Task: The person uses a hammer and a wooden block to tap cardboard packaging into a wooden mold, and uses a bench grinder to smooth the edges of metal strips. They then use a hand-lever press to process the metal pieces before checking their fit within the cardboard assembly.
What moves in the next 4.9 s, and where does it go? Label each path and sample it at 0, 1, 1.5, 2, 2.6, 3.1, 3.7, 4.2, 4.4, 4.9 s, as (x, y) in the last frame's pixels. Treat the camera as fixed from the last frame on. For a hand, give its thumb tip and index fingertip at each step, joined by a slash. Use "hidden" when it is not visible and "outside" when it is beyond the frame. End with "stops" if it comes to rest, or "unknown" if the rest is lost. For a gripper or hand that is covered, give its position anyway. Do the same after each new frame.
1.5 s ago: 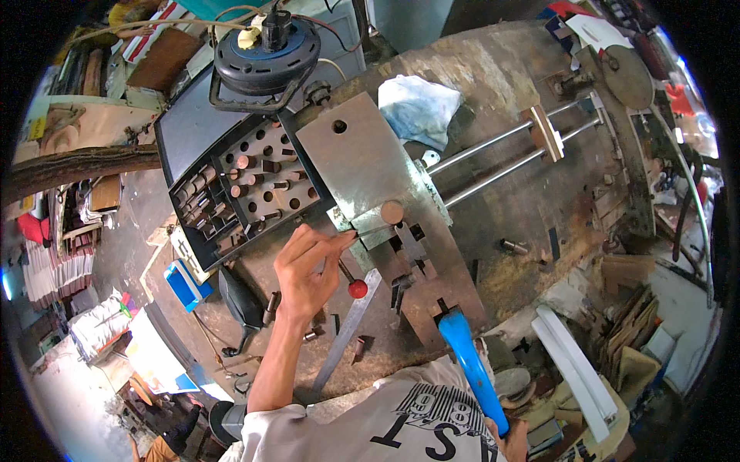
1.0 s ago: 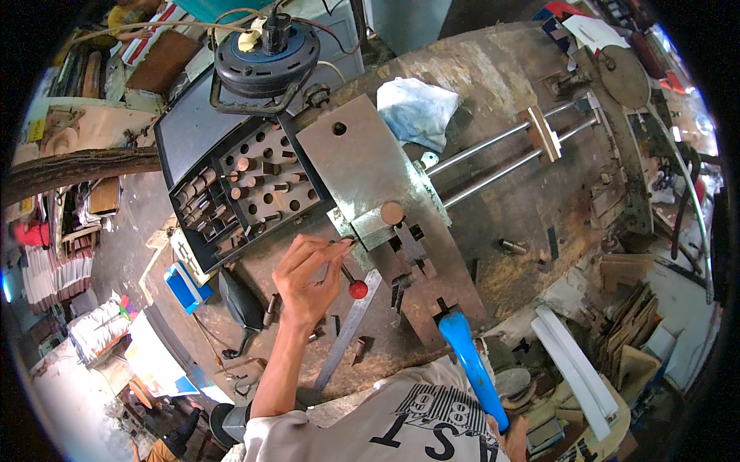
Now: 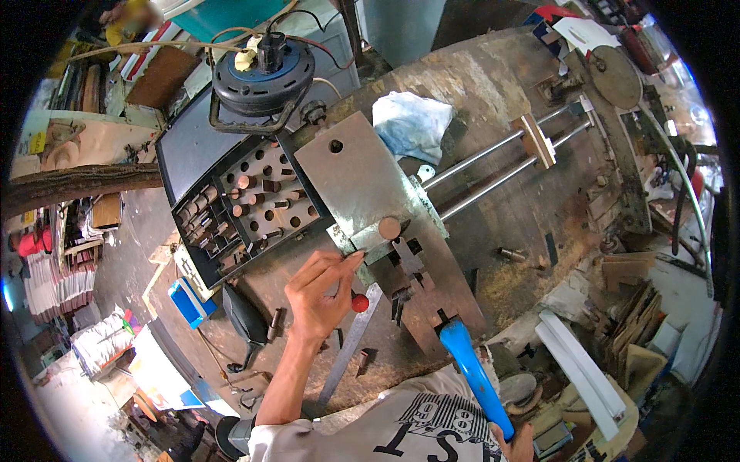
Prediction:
curved dark metal strip: (368, 251) (373, 245) (380, 240) (387, 239) (386, 240) (386, 237) outside outside outside outside
blue press lever: (476, 378) (472, 378) (474, 375) (475, 378) (474, 376) (471, 373) outside hidden hidden hidden
left hand: (347, 265)/(357, 251) (357, 258)/(360, 245) (365, 254)/(360, 247) (367, 256)/(350, 229) (369, 256)/(350, 234) (374, 245)/(360, 225) outside/(596, 434) outside outside outside
right hand: (492, 429)/(508, 415) (486, 430)/(504, 418) (486, 427)/(503, 423) (486, 427)/(503, 419) (483, 429)/(508, 422) (488, 425)/(502, 420) outside outside outside outside

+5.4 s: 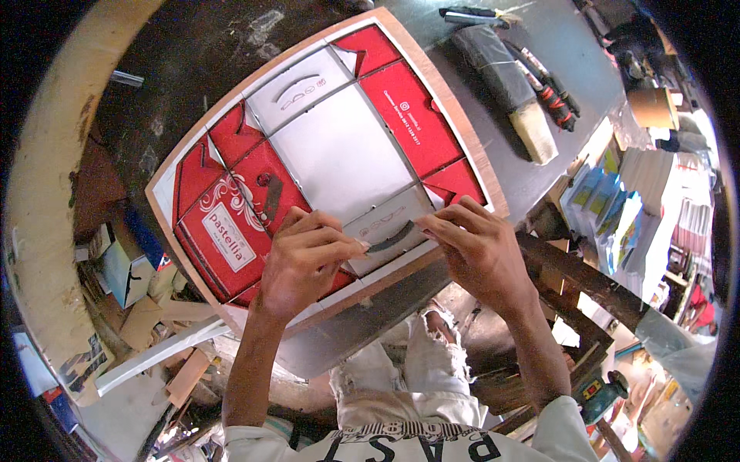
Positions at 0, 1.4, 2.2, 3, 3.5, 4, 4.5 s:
curved dark metal strip: (392, 239) (397, 247) (384, 242) (397, 249) (400, 248) (386, 250) (383, 259)
pale tapping block with black taped handle: (506, 92) (506, 92) (505, 110) (506, 238) (511, 282) (443, 251) (427, 261)
left hand: (345, 253)/(358, 248) (341, 267)/(356, 251) (338, 255)/(351, 249) (344, 263)/(358, 252) (349, 259)/(362, 249) (340, 259)/(355, 249) (342, 271)/(355, 250)
right hand: (439, 237)/(428, 222) (427, 238)/(409, 216) (524, 129)/(512, 77) (495, 290)/(533, 232) (492, 319)/(521, 271) (441, 318)/(475, 252) (437, 316)/(453, 257)

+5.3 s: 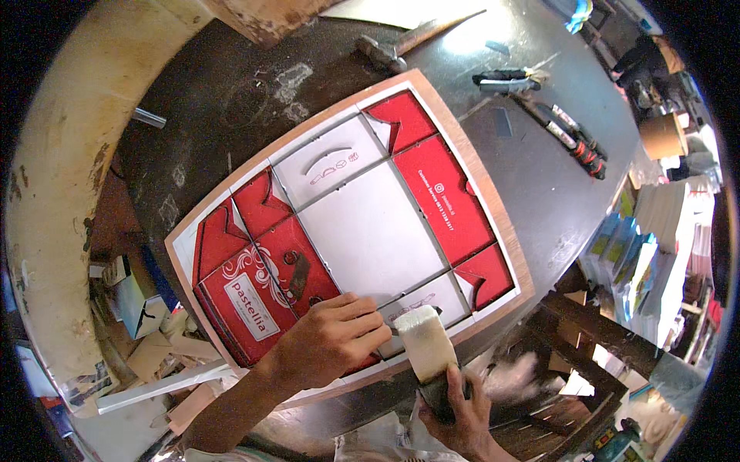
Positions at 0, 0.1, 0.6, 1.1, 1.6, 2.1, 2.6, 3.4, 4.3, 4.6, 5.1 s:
curved dark metal strip: (391, 344) (397, 326) (427, 301) (427, 301) (444, 308) (441, 315) (430, 306) (434, 308) (433, 304) (428, 304) (425, 339)
wooden mold board with red and white packaging: (350, 231) (350, 231) (338, 250) (354, 255) (362, 254) stops
pale tapping block with black taped handle: (431, 360) (451, 343) (507, 174) (532, 174) stops
small flat metal blade: (299, 276) (299, 276) (299, 276) (299, 276) (377, 309) (451, 336) (438, 330) (435, 328) (431, 204) stops
left hand: (371, 349)/(379, 331) (364, 346)/(373, 326) (246, 398)/(242, 388) (320, 428)/(310, 426) (402, 335)/(407, 311) (406, 336)/(404, 326) (392, 318)/(402, 316) (396, 319)/(404, 319) (407, 331)/(414, 317) (410, 324)/(416, 319) (405, 411)/(385, 395)
right hand: (427, 408)/(461, 367) (453, 382)/(479, 338) (483, 197)/(475, 159) (310, 293)/(294, 292) (495, 343)/(506, 335) (453, 356)/(463, 335) (435, 345)/(445, 339) (434, 341)/(442, 338) (462, 309)/(455, 294) (454, 311)/(444, 298) (469, 387)/(469, 369)

